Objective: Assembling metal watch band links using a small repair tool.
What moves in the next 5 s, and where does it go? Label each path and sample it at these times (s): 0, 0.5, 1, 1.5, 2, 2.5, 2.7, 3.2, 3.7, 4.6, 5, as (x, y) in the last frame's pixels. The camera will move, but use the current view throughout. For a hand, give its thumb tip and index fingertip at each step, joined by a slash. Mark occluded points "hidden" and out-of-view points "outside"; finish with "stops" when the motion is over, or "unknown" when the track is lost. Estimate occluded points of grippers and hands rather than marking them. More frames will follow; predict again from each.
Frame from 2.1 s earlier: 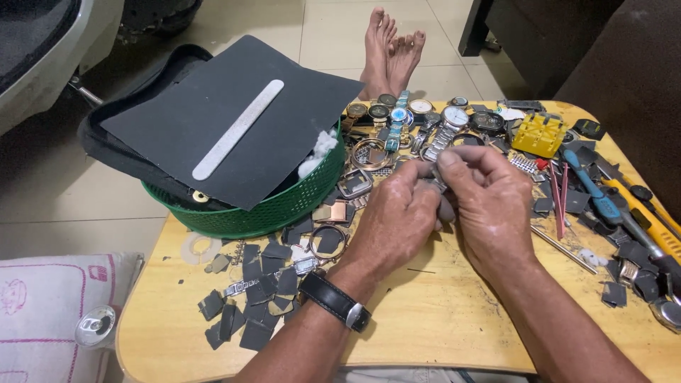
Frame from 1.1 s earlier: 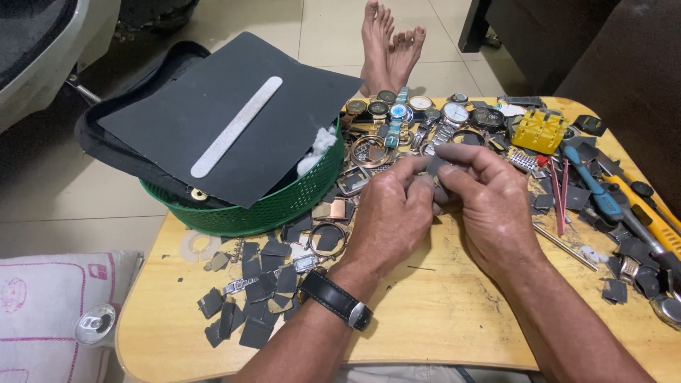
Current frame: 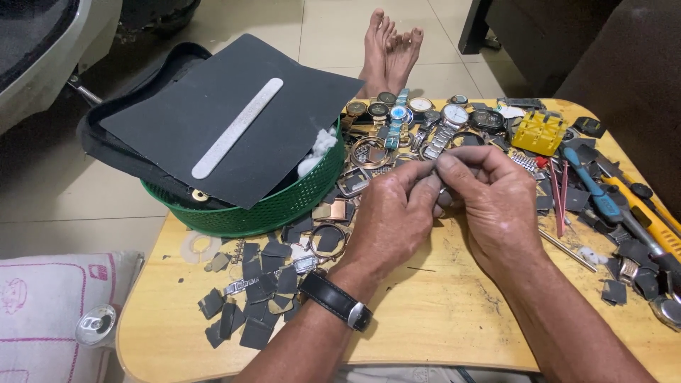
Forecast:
silver metal watch band section: (441, 187) (446, 182) (446, 178) (443, 179) (438, 179) (436, 180) (439, 175) (429, 173) (424, 178) (426, 184) (429, 176)
small dark sandpaper piece: (437, 168) (450, 168) (449, 165) (452, 173) (439, 168) (444, 167) (449, 162) (456, 159) (429, 166) (430, 174) (435, 170)
left hand: (430, 182)/(445, 170) (429, 187)/(446, 173) (440, 192)/(445, 177) (431, 187)/(438, 184) (427, 175)/(432, 177) (423, 192)/(441, 174) (424, 187)/(437, 168) (415, 188)/(425, 158) (416, 192)/(415, 148) (418, 198)/(414, 152) (418, 185)/(408, 148)
right hand: (446, 159)/(451, 152) (456, 157)/(469, 149) (453, 156)/(480, 141) (458, 149)/(466, 149) (447, 160)/(454, 149) (445, 164)/(463, 148) (457, 154)/(468, 144) (469, 152)/(479, 147) (431, 166)/(444, 155) (430, 171)/(444, 163) (441, 169)/(450, 159)

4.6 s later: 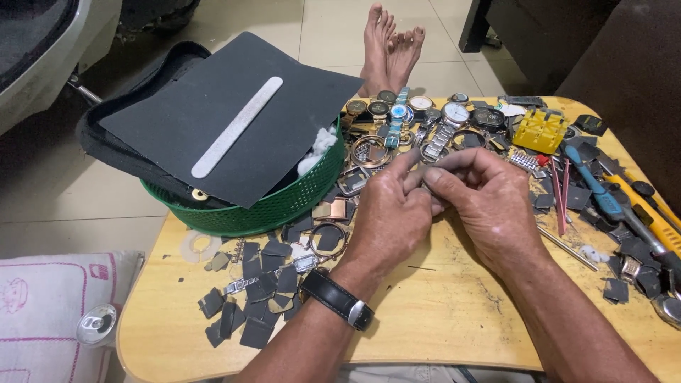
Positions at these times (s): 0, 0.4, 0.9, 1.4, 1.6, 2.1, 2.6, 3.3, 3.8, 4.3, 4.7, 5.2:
silver metal watch band section: (426, 183) (428, 175) (428, 189) (428, 180) (431, 185) (444, 184) (450, 181) (437, 175) (441, 181) (447, 185) (449, 189) (461, 181)
small dark sandpaper piece: (429, 173) (435, 169) (431, 175) (435, 167) (436, 168) (449, 169) (452, 165) (456, 167) (442, 170) (449, 168) (450, 170) (457, 167)
left hand: (417, 197)/(413, 151) (418, 184)/(408, 146) (411, 179)/(403, 147) (420, 182)/(417, 142) (419, 191)/(421, 141) (428, 195)/(427, 167) (436, 197)/(450, 183) (431, 184)/(438, 180) (436, 192)/(444, 163) (442, 199)/(449, 169) (438, 203)/(428, 151) (449, 198)/(452, 191)
right hand: (429, 170)/(443, 162) (440, 168)/(449, 158) (456, 162)/(458, 156) (440, 166)/(447, 177) (435, 170)/(458, 170) (463, 159)/(472, 150) (455, 160)/(482, 137) (477, 154)/(482, 146) (453, 172)/(460, 149) (461, 160)/(474, 148) (462, 156)/(486, 145) (480, 145)/(493, 143)

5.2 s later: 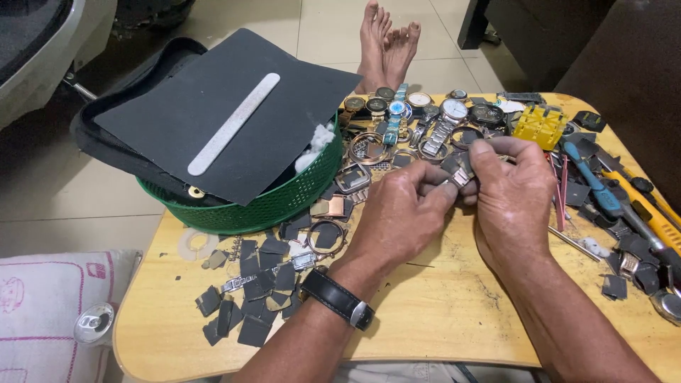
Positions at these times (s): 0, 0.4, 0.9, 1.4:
silver metal watch band section: (460, 178) (456, 181) (440, 178) (443, 176)
small dark sandpaper piece: (455, 164) (455, 163) (439, 169) (443, 160)
left hand: (447, 195)/(451, 187) (446, 194)/(450, 189) (436, 185)/(443, 177) (438, 180)/(440, 173)
right hand: (478, 142)/(492, 140) (473, 143)/(494, 141) (446, 165)/(454, 151) (451, 169)/(452, 152)

